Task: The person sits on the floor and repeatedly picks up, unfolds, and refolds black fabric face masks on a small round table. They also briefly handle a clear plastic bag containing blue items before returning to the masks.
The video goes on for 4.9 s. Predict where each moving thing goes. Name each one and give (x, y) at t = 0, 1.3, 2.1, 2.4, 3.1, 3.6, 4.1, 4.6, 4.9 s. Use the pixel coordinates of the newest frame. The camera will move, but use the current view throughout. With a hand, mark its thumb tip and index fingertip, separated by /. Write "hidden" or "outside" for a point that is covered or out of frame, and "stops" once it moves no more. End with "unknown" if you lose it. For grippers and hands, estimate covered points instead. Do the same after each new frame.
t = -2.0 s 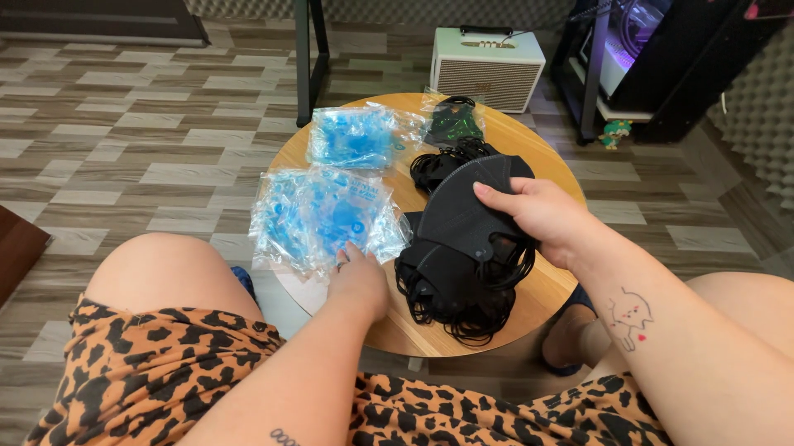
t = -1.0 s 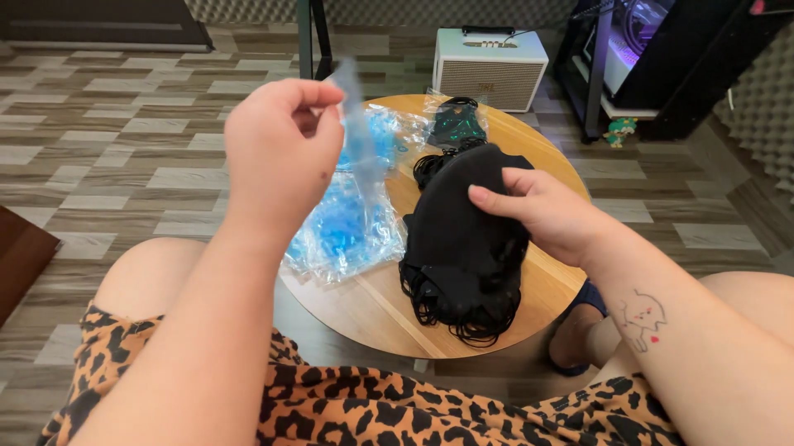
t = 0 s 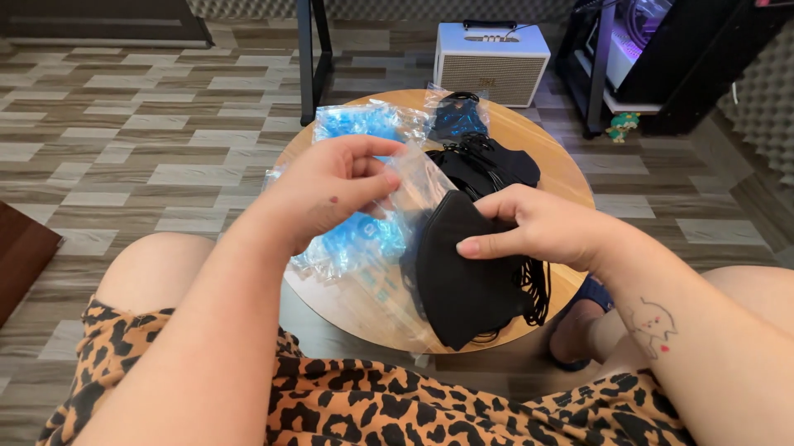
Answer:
small stack of black face masks: (469, 269) (468, 252) (473, 255) (480, 252) (520, 207) (503, 214) (492, 224) (496, 229) (507, 248)
clear plastic bag: (395, 242) (421, 270) (413, 280) (418, 264) (445, 211) (425, 135) (402, 119) (449, 126) (418, 151)
left hand: (397, 179)/(400, 155) (421, 196)/(414, 205) (443, 197)/(447, 213) (435, 192)/(438, 215) (420, 185)/(407, 202) (399, 143)/(406, 156) (383, 129)/(377, 136) (406, 122)/(403, 133) (361, 147)/(357, 167)
right hand: (458, 260)/(451, 254) (443, 208)/(439, 202) (437, 215)/(439, 207) (457, 183)/(445, 204) (525, 134)/(514, 162) (510, 124)/(499, 172) (492, 134)/(476, 181) (480, 157)/(478, 177) (490, 186)/(482, 207)

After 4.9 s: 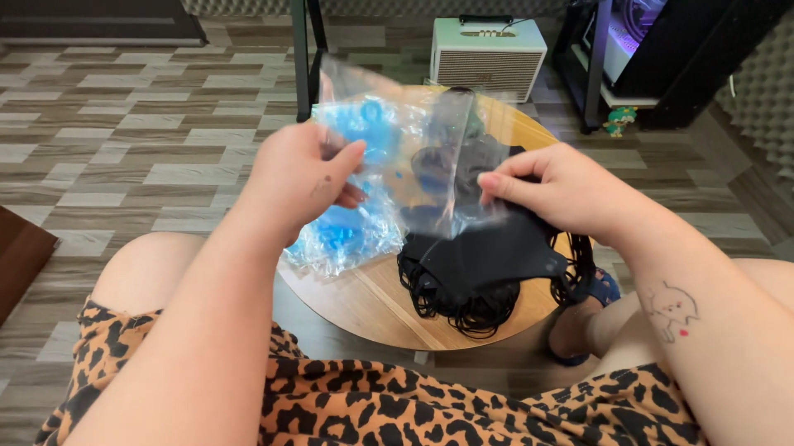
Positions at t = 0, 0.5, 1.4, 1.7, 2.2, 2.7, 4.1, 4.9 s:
small stack of black face masks: (506, 245) (506, 280) (490, 258) (487, 255) (482, 254) (470, 258) (485, 198) (487, 193)
clear plastic bag: (416, 149) (432, 249) (423, 202) (415, 209) (432, 169) (434, 164) (467, 179) (468, 183)
left hand: (358, 145)/(355, 164) (430, 222)/(435, 202) (417, 163)/(405, 181) (411, 150)/(408, 163) (394, 153)/(426, 150) (379, 165)/(404, 149) (427, 183)/(473, 149) (446, 196)/(485, 154)
right hand: (489, 183)/(482, 205) (447, 249)/(449, 256) (459, 199)/(430, 155) (451, 196)/(432, 194) (446, 198)/(432, 193) (434, 227)/(427, 194) (490, 157)/(501, 172) (486, 159)/(484, 168)

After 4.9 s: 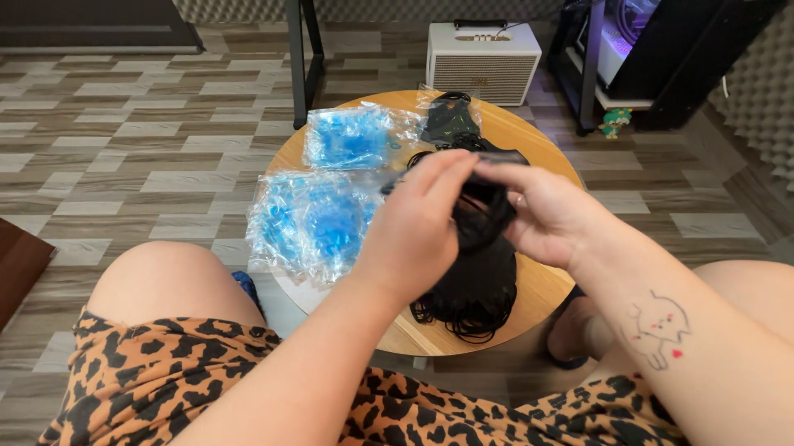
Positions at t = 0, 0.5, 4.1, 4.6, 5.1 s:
small stack of black face masks: (478, 198) (456, 172) hidden hidden hidden
clear plastic bag: (459, 188) (456, 172) hidden hidden hidden
left hand: (437, 202)/(474, 160) (423, 188)/(439, 137) (438, 250)/(425, 254) (423, 244)/(418, 248) (387, 205)/(396, 210)
right hand: (476, 164)/(475, 173) (517, 142)/(502, 158) unknown

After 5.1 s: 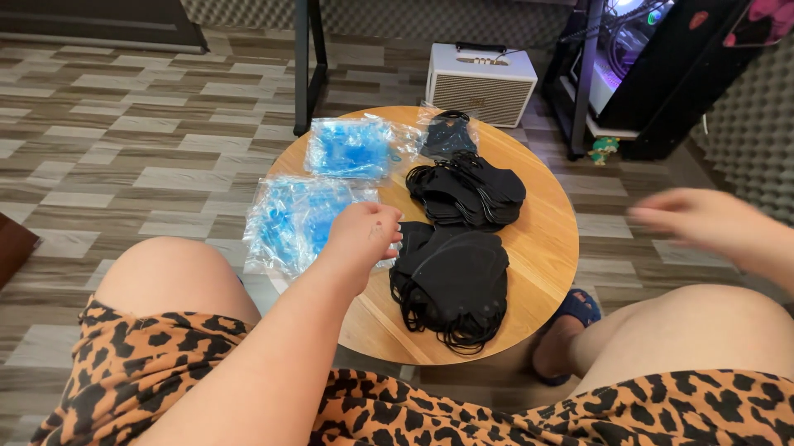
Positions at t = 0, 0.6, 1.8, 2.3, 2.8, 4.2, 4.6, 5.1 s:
large pile of black face masks: (468, 192) (468, 192) (480, 178) (513, 141) (474, 224) (468, 239) stops
black face mask: hidden hidden hidden hidden hidden (474, 202) (423, 272) (411, 248)
left hand: (391, 212)/(399, 218) (386, 213)/(394, 216) (380, 211)/(390, 214) (366, 201)/(375, 202) (355, 219)/(364, 217) (387, 199)/(390, 198) (468, 231)/(453, 227) (414, 198)/(414, 212)
right hand: (634, 216)/(643, 214) (491, 203)/(525, 231) (500, 167)/(511, 192) (535, 141)/(542, 164) (495, 224)/(490, 237) (496, 203)/(500, 197) (447, 250)/(448, 244) (477, 221)/(512, 214)

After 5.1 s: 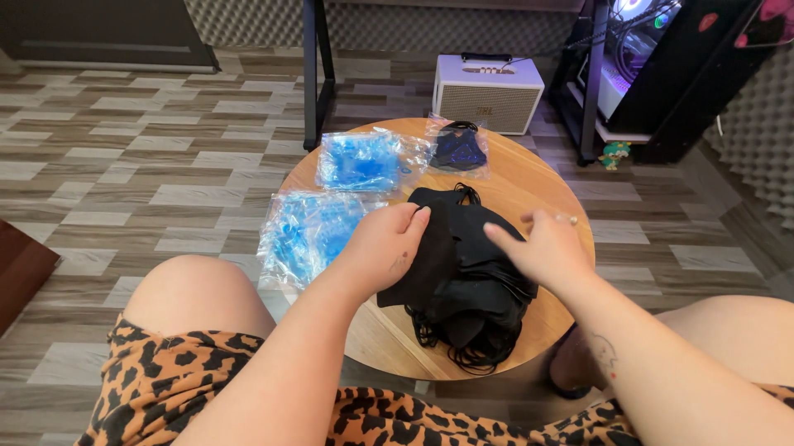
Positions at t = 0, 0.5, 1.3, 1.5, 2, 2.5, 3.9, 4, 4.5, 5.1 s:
black face mask: (481, 233) (481, 233) (481, 233) (481, 233) (481, 233) (485, 234) (452, 254) stops
left hand: (424, 211)/(424, 224) (406, 202)/(404, 205) (401, 201)/(401, 207) (405, 204)/(402, 209) (406, 205)/(403, 209) (411, 210)/(406, 216) (429, 192)/(439, 199) (431, 191)/(439, 199) (437, 200)/(446, 197) (439, 201)/(448, 192)
right hand: (487, 231)/(522, 223) (496, 254)/(523, 245) (505, 245)/(534, 272) (502, 249)/(537, 259) (514, 251)/(528, 243) (514, 249)/(525, 238) (451, 207)/(464, 212) stops

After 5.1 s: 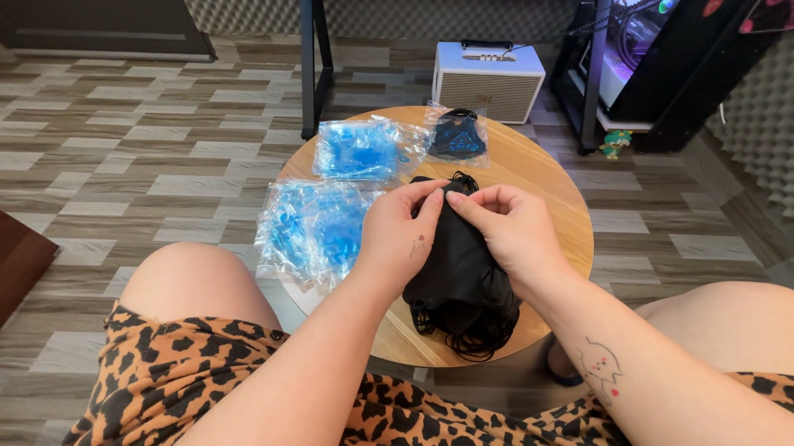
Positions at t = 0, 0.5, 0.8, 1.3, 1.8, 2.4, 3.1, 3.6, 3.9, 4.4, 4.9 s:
black face mask: (434, 250) (426, 237) (415, 228) (410, 228) (409, 227) (433, 243) (443, 239) (445, 253) (443, 238) (425, 227) (408, 224)
black face mask: (452, 248) (435, 237) (424, 228) (417, 228) (415, 226) (439, 243) (448, 239) (449, 253) (445, 238) (428, 227) (413, 224)
black face mask: hidden (495, 224) (495, 223) (491, 201) (476, 220) (455, 239) (455, 239) (454, 253) (450, 238) (433, 227) (418, 224)
left hand: (436, 188)/(445, 179) (416, 181)/(424, 170) (390, 176)/(398, 165) (391, 177)/(397, 167) (411, 173)/(418, 163) (426, 172)/(449, 160) (418, 163)/(441, 156) (419, 150)/(454, 186) (425, 156)/(462, 166) (417, 184)/(416, 193) (404, 180)/(400, 180)
right hand: (450, 196)/(463, 204) (502, 188)/(522, 197) (492, 232)/(521, 234) (510, 198)/(521, 197) (480, 171)/(485, 173) (447, 188)/(464, 191) (438, 186)/(446, 200) (436, 204)/(440, 224) (434, 197)/(438, 209) (475, 182)/(476, 204) (500, 237)/(527, 213)

